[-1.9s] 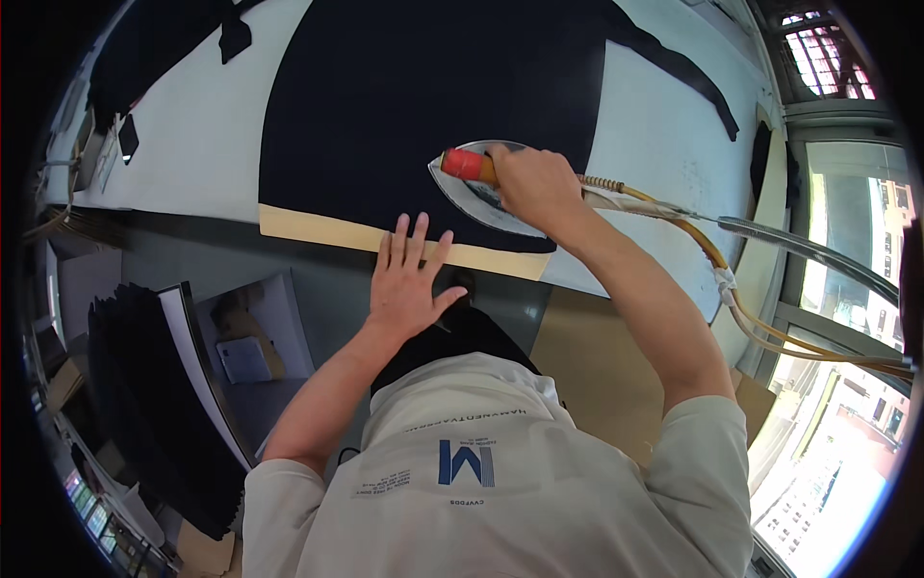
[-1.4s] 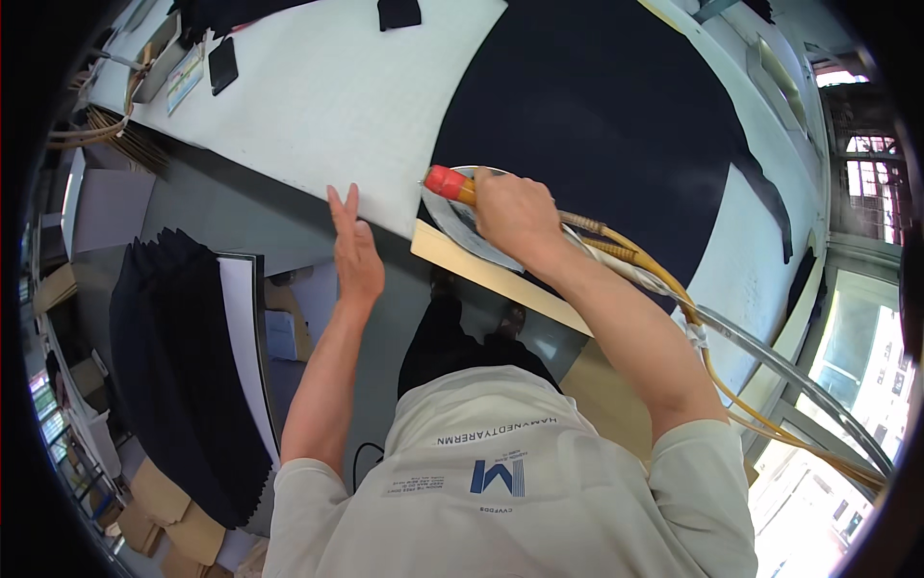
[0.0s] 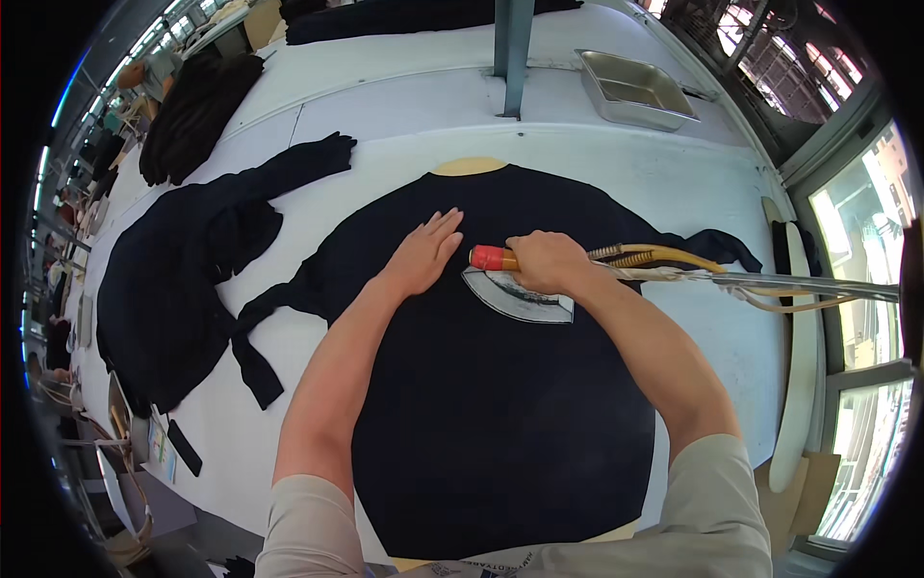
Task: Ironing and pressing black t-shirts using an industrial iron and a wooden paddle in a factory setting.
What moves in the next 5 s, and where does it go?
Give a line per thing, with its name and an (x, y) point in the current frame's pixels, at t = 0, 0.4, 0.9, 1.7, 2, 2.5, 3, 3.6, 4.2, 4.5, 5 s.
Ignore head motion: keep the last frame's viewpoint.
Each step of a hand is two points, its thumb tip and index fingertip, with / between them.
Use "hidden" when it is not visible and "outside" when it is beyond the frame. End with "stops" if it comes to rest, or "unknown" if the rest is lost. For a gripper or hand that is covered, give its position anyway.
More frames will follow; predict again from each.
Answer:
steam iron with red-tipped handle: (515, 285) (475, 202) (583, 289) (747, 427) stops
black long-sleeved shirt with red logo: (494, 361) (494, 361) (494, 361) (494, 361) (509, 334) (751, 262) (527, 367) (516, 382) (484, 361) (475, 343) (530, 333)
torso-shaped wooden board: (469, 166) (469, 166) (469, 166) (500, 575) outside outside (560, 568) (551, 569) (519, 516) stops
left hand: (459, 239)/(459, 215) (411, 140)/(424, 143) (306, 400)/(311, 409) (397, 551)/(423, 553) outside (504, 514)/(527, 506) (387, 523)/(400, 533) (399, 535)/(402, 530) (298, 363)/(293, 320) (271, 340)/(271, 313) (292, 339)/(290, 302)
right hand: (521, 274)/(519, 256) (472, 185)/(478, 178) (582, 246)/(587, 220) (486, 557)/(468, 537) outside outside (578, 537)/(574, 523) (654, 480)/(660, 471) (608, 351)/(597, 312) (560, 265)/(549, 249) (701, 260)/(713, 262)

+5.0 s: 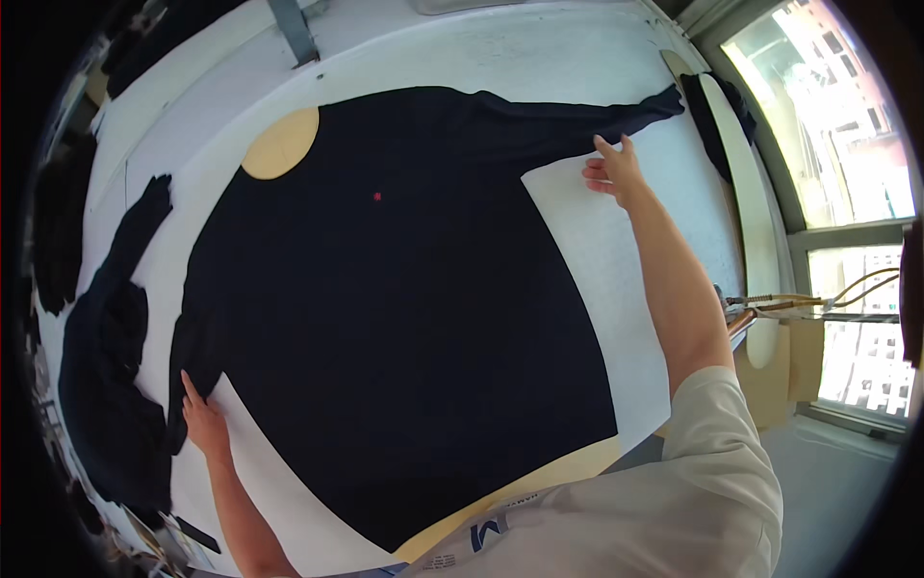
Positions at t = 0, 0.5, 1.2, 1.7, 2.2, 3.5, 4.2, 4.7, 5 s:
steam iron with red-tipped handle: (726, 308) (726, 308) (726, 308) (700, 329) (346, 187) (641, 278) (674, 299) (674, 299) (671, 321)
left hand: (206, 400)/(185, 369) (186, 363)/(180, 362) (223, 384)/(221, 382) (231, 366)/(233, 372) (222, 390)/(233, 401) (241, 352)/(226, 344) (300, 200)/(262, 179) (438, 369)/(422, 327) (446, 373)/(446, 361)
right hand: (593, 141)/(612, 137) (552, 119)/(562, 117) (668, 215)/(661, 175) (710, 330)/(723, 294) (341, 173)/(352, 140) (657, 266)/(666, 235) (324, 193)/(331, 139) (714, 283)/(712, 241) (694, 303)/(707, 289)

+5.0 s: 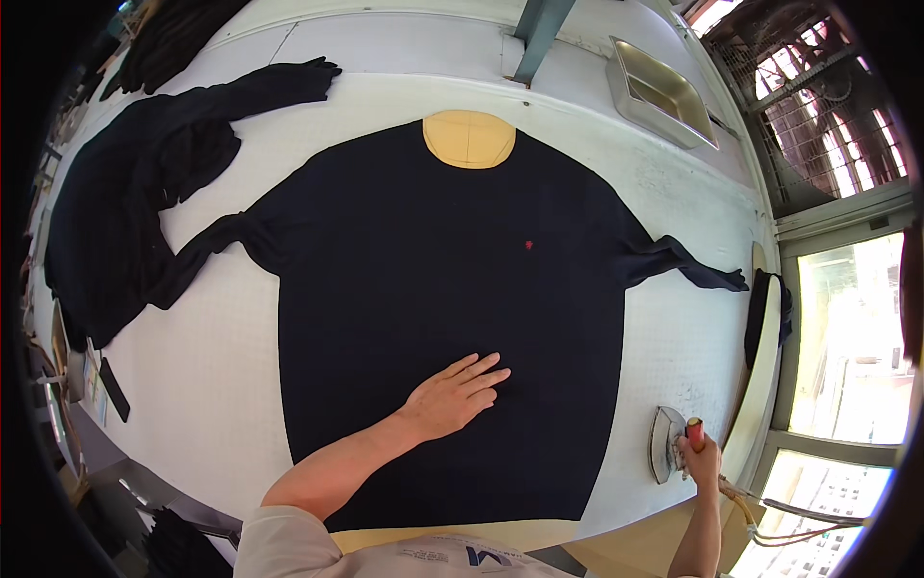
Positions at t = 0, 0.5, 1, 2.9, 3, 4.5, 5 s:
steam iron with red-tipped handle: (673, 444) (553, 150) (430, 171) (462, 129) (462, 134) (515, 307) (453, 311)
left hand: (490, 404)/(491, 394) (492, 409)/(495, 405) (496, 420)/(512, 406) (501, 416)/(497, 410) (501, 417)/(498, 410) (479, 522)/(492, 512) (508, 532)/(511, 521)
right hand: (685, 441)/(698, 436) (550, 136)/(568, 132) (431, 159)/(441, 143) (455, 112)/(466, 99) (454, 120)/(464, 106) (543, 298)/(542, 273) (471, 297)/(484, 276)

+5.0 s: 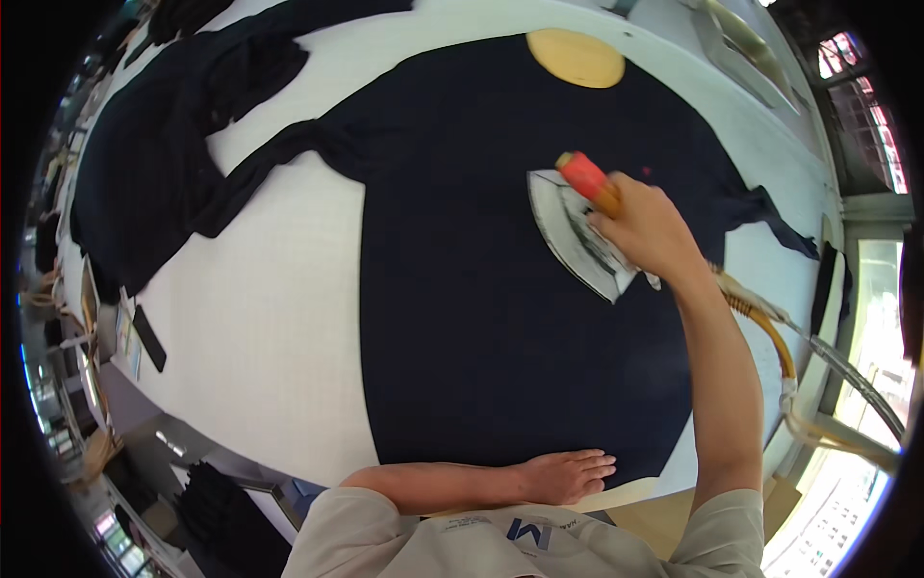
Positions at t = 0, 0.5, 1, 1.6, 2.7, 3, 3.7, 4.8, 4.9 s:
steam iron with red-tipped handle: (585, 228) (593, 247) (504, 303) (672, 406) (444, 506) (621, 490) (635, 475) (547, 499) (618, 478)
left hand: (589, 490)/(591, 479) (585, 490)/(584, 480) (590, 492)/(593, 479) (616, 499)/(617, 473) (449, 515)/(417, 495) (555, 529)/(530, 510) (601, 512)/(597, 487) (415, 500)/(378, 487) (423, 486)/(383, 474)
right hand: (596, 218)/(607, 198) (608, 236)/(616, 225) (535, 299)/(540, 286) (665, 382)/(671, 359) (436, 473)/(431, 457) (642, 471)/(632, 451) (648, 451)/(644, 428) (571, 474)/(561, 458) (627, 462)/(631, 439)

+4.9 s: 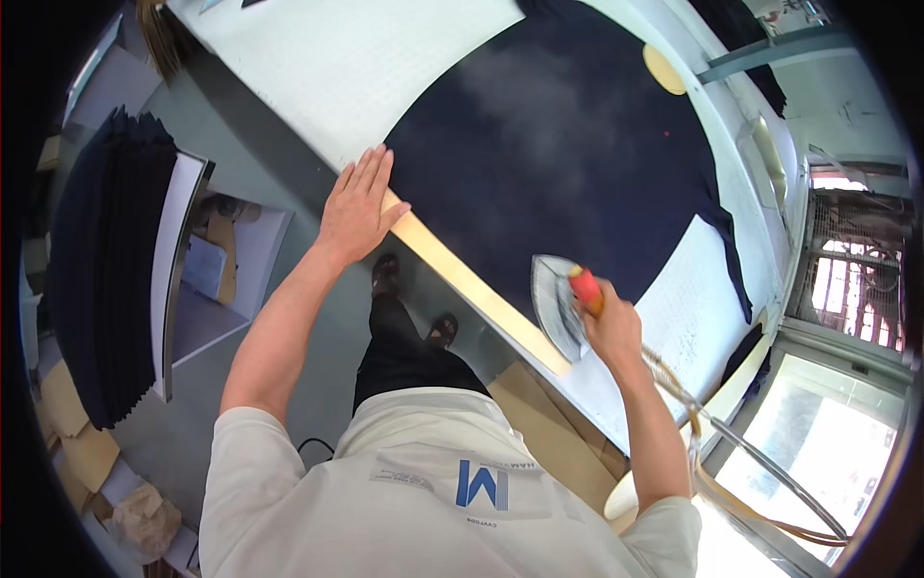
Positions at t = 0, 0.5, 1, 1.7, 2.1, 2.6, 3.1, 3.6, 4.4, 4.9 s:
steam iron with red-tipped handle: (564, 303) (449, 199) (546, 145) (569, 81) (555, 57) (537, 214) (643, 380) (662, 391) stops
black long-sleeved shirt with red logo: (556, 159) (556, 159) (556, 159) (550, 169) (548, 171) (549, 176) (549, 176) (549, 176) (599, 158) (566, 133)
torso-shaped wooden board: (469, 286) (469, 286) (469, 286) (469, 286) (469, 286) (469, 286) (469, 286) (472, 308) (513, 283) (524, 271)
left hand: (394, 198)/(382, 153) (388, 78)/(384, 62) (500, 19)/(518, 15) outside (499, 4)/outside (493, 7)/(490, 6) (455, 29)/(451, 34) (605, 326)/(618, 335) (572, 240)/(557, 236) (405, 109)/(393, 116)
right hand: (573, 302)/(585, 280) (468, 204)/(474, 184) (567, 124)/(580, 107) (583, 54)/(591, 43) (579, 32)/(581, 30) (573, 204)/(576, 175) (647, 381)/(666, 384) (452, 291)/(442, 289) (451, 281)/(445, 285) (463, 280)/(466, 290)

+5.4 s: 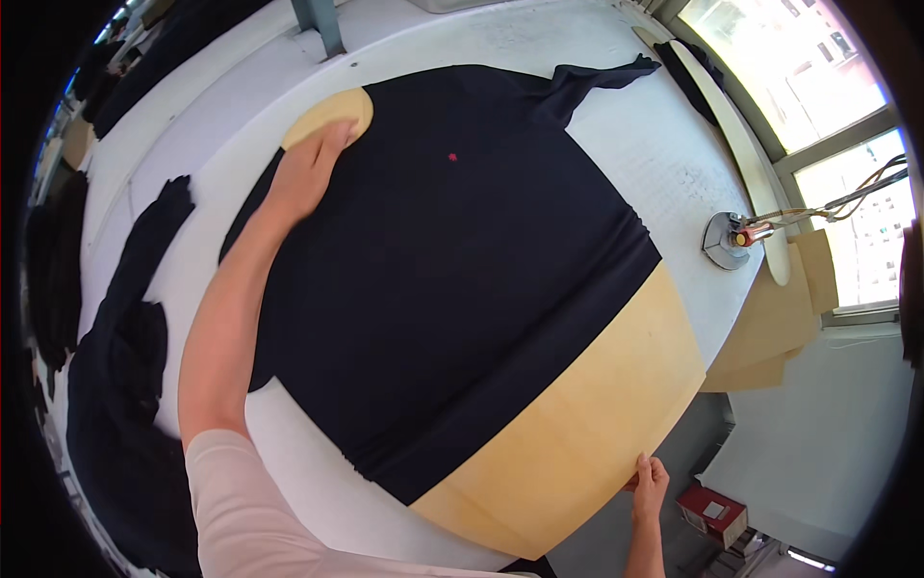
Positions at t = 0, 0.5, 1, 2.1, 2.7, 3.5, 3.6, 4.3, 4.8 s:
black long-sleeved shirt with red logo: (440, 260) (440, 260) (440, 260) (440, 260) (440, 260) (453, 292) (467, 297) (495, 311) (486, 309)
torso-shaped wooden board: (577, 426) (553, 326) (642, 487) (681, 509) (511, 530) (122, 545) (127, 550) outside outside
left hand: (339, 129)/(347, 122) (417, 81)/(417, 66) (403, 98)/(407, 73) (531, 572)/(530, 574) outside (169, 553)/(165, 540) (180, 561)/(180, 544) (510, 507)/(496, 517) (504, 523)/(484, 522)
right hand: (642, 454)/(636, 466) (666, 447)/(652, 457) (699, 515)/(684, 524) (722, 517)/(710, 517) (726, 421)/(710, 409) (610, 448)/(603, 442) (631, 429)/(625, 421) (672, 334)/(679, 322) (678, 330)/(683, 331)

